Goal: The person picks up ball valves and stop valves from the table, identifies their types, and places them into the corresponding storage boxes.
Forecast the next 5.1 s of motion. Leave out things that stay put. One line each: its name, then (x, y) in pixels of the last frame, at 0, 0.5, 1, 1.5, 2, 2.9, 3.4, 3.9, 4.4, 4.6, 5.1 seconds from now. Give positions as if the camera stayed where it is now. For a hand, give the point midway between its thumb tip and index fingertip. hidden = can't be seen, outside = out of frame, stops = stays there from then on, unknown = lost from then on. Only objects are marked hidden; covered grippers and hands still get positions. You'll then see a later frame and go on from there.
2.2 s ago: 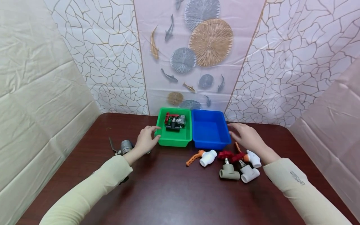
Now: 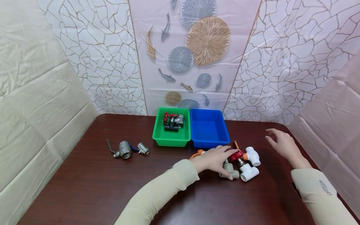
beige stop valve with red handle: (229, 169) (229, 169) (228, 170) (225, 174) (225, 174) (225, 161) (218, 145) (201, 132) (188, 127) (184, 125) (179, 122)
left hand: (239, 163) (236, 162) (235, 166) (233, 170) (233, 169) (229, 164) (222, 149) (205, 134) (193, 126) (188, 124) (182, 121)
right hand: (269, 133) (269, 133) (267, 131) (266, 131) (266, 130) (263, 129) (256, 127) (240, 126) (219, 125) (211, 126) (199, 128)

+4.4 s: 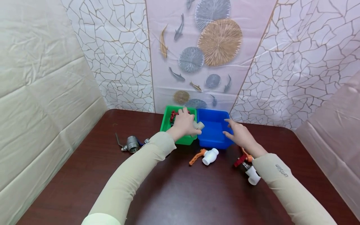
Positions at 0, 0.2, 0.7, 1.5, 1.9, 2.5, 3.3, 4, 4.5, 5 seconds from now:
beige stop valve with red handle: (196, 126) (192, 123) (187, 121) (185, 124) (185, 126) (187, 131) stops
left hand: (200, 126) (196, 123) (190, 120) (187, 121) (187, 122) (187, 124) (188, 125) (187, 130) stops
right hand: (226, 126) (218, 126) (207, 128) (198, 127) stops

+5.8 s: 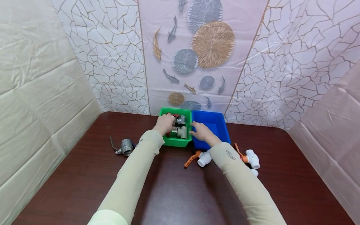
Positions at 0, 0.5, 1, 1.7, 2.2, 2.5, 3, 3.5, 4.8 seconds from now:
white stop valve with red handle: (254, 172) (254, 172) (254, 172) (254, 172) (254, 172) (254, 172) (248, 172) (247, 173) (233, 164)
left hand: (178, 129) (182, 125) (181, 123) (168, 124) (157, 123) (156, 122) (156, 121) (158, 122) (161, 127)
right hand: (193, 128) (196, 129) (203, 131) (220, 142) (230, 162) (237, 169) (246, 173) (245, 172) (232, 161)

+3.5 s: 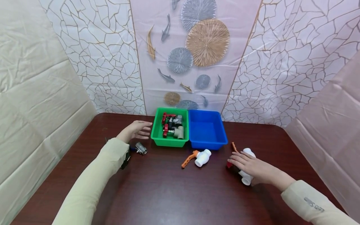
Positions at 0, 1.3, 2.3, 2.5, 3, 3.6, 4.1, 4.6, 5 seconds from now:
white stop valve with red handle: (243, 174) (229, 166) (191, 143) (186, 138) (177, 130) (169, 130) stops
right hand: (242, 171) (229, 160) (192, 140) (187, 134) (179, 126) (172, 124) stops

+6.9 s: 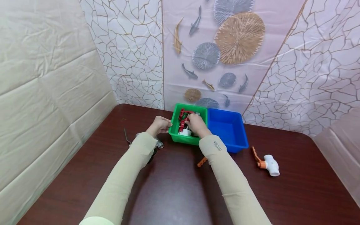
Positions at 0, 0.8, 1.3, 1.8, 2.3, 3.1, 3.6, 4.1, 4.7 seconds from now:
left hand: (176, 123) (176, 123) (176, 123) (176, 124) (176, 123) (167, 123) (157, 125) (153, 129) (151, 138)
right hand: (189, 123) (192, 120) (197, 122) (204, 124) (207, 126) (229, 132) (244, 133) (254, 136) (256, 140)

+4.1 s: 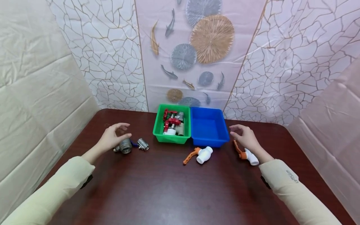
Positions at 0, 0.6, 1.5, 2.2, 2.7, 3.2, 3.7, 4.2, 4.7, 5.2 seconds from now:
large steel ball valve with lever: (125, 146) (125, 146) (127, 144) (127, 143) (127, 144) (127, 145) (126, 146) (123, 141) (130, 132) (145, 126)
left hand: (135, 130) (134, 139) (137, 141) (135, 143) (135, 145) (136, 146) (135, 147) (133, 141) (140, 133) (155, 128)

